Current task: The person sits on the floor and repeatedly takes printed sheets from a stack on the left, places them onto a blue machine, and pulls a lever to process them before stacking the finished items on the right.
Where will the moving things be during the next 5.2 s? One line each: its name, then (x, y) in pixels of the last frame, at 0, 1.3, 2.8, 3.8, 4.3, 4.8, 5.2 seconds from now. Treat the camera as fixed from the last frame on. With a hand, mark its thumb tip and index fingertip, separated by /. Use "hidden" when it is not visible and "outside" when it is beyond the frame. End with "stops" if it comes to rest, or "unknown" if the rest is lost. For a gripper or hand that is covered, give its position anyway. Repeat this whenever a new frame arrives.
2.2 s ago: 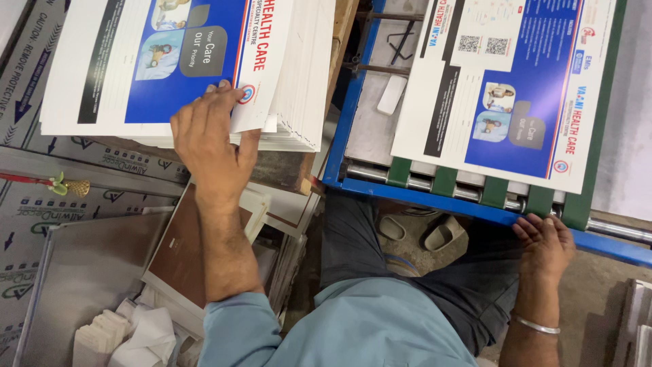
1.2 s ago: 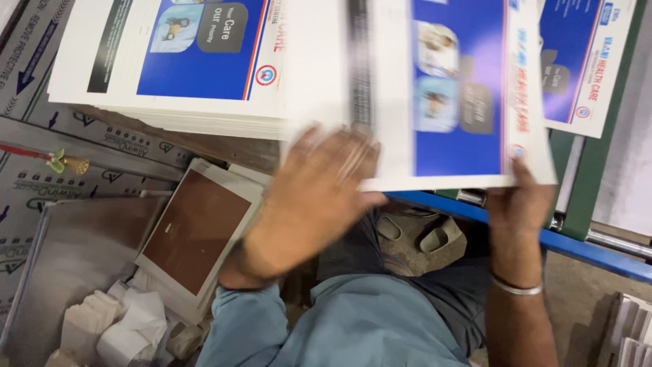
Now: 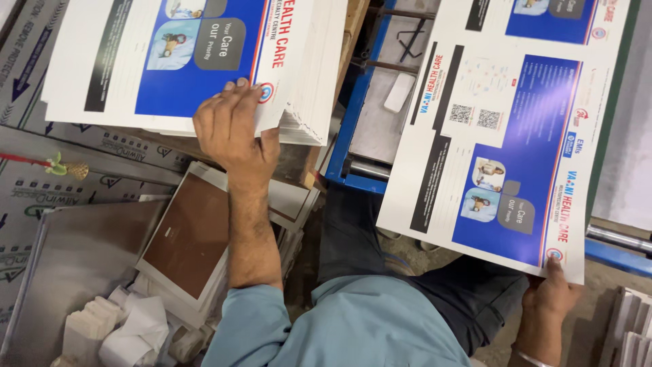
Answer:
printed health care sheet: (501, 145) (517, 77) (517, 77) hidden hidden hidden hidden
printed health care sheet: (178, 53) (175, 48) (519, 121) (513, 138) (538, 101) (567, 65) (567, 65)
printed health care sheet: hidden hidden (168, 60) (172, 46) (170, 33) (169, 33) (157, 38)
left hand: (275, 120)/(258, 86) (254, 122)/(239, 83) (258, 121)/(242, 89) (254, 107)/(239, 85) (255, 103)/(237, 82) (261, 103)/(239, 77) (237, 92)/(232, 57)
right hand: (553, 254)/(564, 241) (546, 212)/(543, 206) (586, 208)/(600, 200) (563, 234)/(571, 223) (568, 198)/(563, 190) (545, 216)/(543, 211) (483, 175)/(473, 156)

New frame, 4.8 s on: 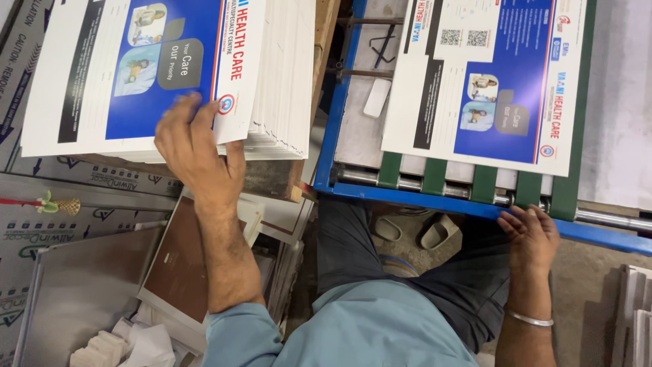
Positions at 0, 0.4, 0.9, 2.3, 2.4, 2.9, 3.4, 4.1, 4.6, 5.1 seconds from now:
printed health care sheet: (145, 67) (134, 73) (366, 94) (478, 136) (480, 127) (482, 98) (489, 65) stops
printed health care sheet: hidden hidden (133, 70) (149, 73) (148, 74) (146, 72) (141, 72) (308, 101) (506, 98) (484, 152)
printed health care sheet: hidden hidden hidden hidden hidden hidden hidden (84, 88) (146, 76) (146, 74)
left hand: (237, 123)/(214, 101) (212, 116)/(202, 84) (348, 205)/(337, 158) (229, 126)/(218, 110) (228, 125)/(218, 109) (229, 128)/(215, 109) (224, 133)/(209, 109) (383, 232)/(373, 180) (244, 136)/(224, 100) (231, 111)/(218, 98)
right hand: (532, 202)/(531, 197) (463, 169)/(452, 151) (486, 142)/(494, 124) (546, 230)/(556, 216) (549, 218)/(557, 206) (551, 190)/(546, 182) (521, 203)/(516, 198) (434, 152)/(435, 130) (569, 172)/(584, 166) (539, 246)/(548, 235)

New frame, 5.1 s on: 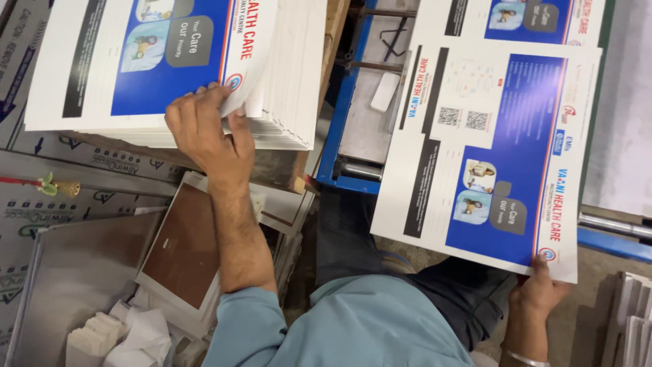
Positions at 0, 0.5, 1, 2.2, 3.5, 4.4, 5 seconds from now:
printed health care sheet: (491, 155) (493, 147) (497, 104) (517, 1) (517, 1) (517, 1) hidden
printed health care sheet: (153, 56) (149, 56) (148, 56) (118, 60) (503, 113) (493, 110) (507, 2)
printed health care sheet: hidden hidden hidden (231, 72) (147, 66) (146, 58) (142, 60)
left hand: (238, 100)/(225, 86) (240, 108)/(225, 92) (241, 107)/(224, 91) (191, 88)/(184, 63) (239, 105)/(226, 89) (236, 106)/(218, 89) (233, 114)/(214, 85)
right hand: (539, 253)/(549, 242) (543, 247)/(555, 235) (552, 199)/(558, 191) (505, 175)/(496, 164) (575, 195)/(588, 189) (557, 198)/(566, 187) (545, 200)/(544, 194)

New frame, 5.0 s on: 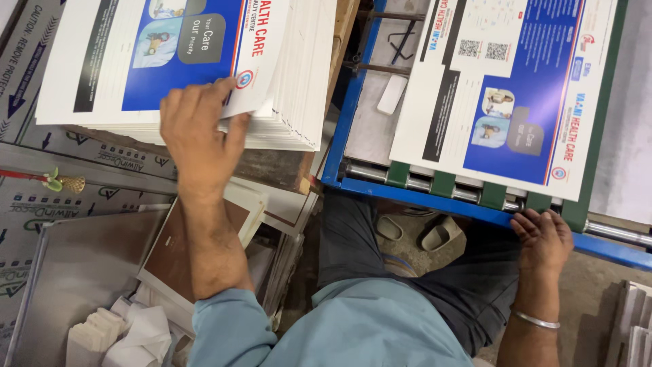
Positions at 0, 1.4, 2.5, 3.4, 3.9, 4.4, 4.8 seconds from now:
printed health care sheet: (163, 56) (520, 111) (499, 139) (509, 76) stops
printed health care sheet: hidden (170, 70) (168, 57) (168, 58) (183, 65) (404, 91) (507, 104)
left hand: (247, 111)/(230, 82) (256, 125)/(242, 97) (259, 113)/(241, 92) (264, 114)/(236, 88) (257, 115)/(255, 77) (350, 192)/(335, 144) (254, 125)/(241, 94)
right hand: (549, 203)/(549, 197) (585, 195)/(596, 185) (552, 238)/(563, 225) (556, 210)/(550, 207) (470, 177)/(458, 158) (515, 146)/(524, 126) (583, 193)/(598, 181)

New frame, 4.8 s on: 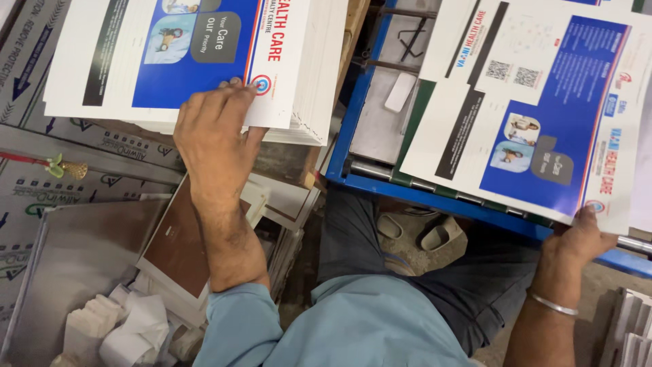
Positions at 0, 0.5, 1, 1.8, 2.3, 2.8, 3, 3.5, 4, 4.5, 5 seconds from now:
printed health care sheet: (532, 112) (512, 141) (511, 154) (542, 84) (542, 84) (542, 84) (542, 84) (542, 84) (542, 84) (542, 84) hidden
printed health care sheet: (181, 53) (180, 53) (182, 53) (177, 49) (173, 39) (173, 44) (174, 45) (341, 75) (521, 94) (518, 130) (519, 113)
printed health care sheet: hidden hidden hidden hidden hidden hidden hidden (118, 43) (118, 43) (181, 49) (176, 48)
left hand: (262, 120)/(251, 88) (260, 105)/(250, 81) (272, 108)/(251, 89) (268, 106)/(247, 86) (264, 106)/(241, 82) (264, 107)/(239, 82) (252, 110)/(237, 84) (421, 199)/(429, 160) (266, 114)/(231, 76) (255, 105)/(240, 88) (260, 106)/(235, 87)
right hand: (589, 202)/(605, 191) (554, 242)/(570, 231) (552, 259)/(562, 248) (559, 215)/(556, 211) (522, 316)/(485, 307) unknown

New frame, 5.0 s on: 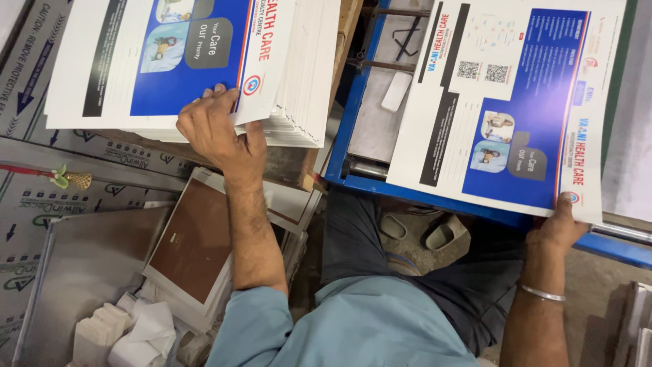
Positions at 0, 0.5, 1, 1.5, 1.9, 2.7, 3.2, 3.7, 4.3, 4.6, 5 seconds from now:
printed health care sheet: (507, 102) (537, 74) (537, 74) (537, 74) (537, 74) (537, 74) (537, 74) hidden hidden hidden hidden
printed health care sheet: (173, 56) (168, 54) (172, 50) (334, 88) (510, 84) (507, 152) (522, 109) (518, 77) stops
printed health care sheet: hidden hidden hidden (120, 56) (120, 56) (187, 53) (188, 54) (180, 55) (261, 80) (357, 96) (524, 114)
left hand: (257, 109)/(233, 91) (255, 108)/(228, 89) (227, 106)/(221, 83) (429, 218)/(432, 177) (275, 127)/(243, 86) (274, 113)/(253, 94) (278, 120)/(253, 98) (252, 123)/(240, 97) (343, 171)/(342, 139) (436, 267)/(436, 223) (423, 311)/(423, 276)
right hand: (568, 185)/(580, 176) (551, 209)/(550, 204) (511, 197)/(506, 188) (456, 156)/(455, 134) (576, 167)/(599, 154) (550, 255)/(565, 244) (567, 208)/(579, 197) (559, 202)/(560, 198) (449, 200)/(434, 168) (484, 169)/(490, 147) (570, 203)/(584, 191)

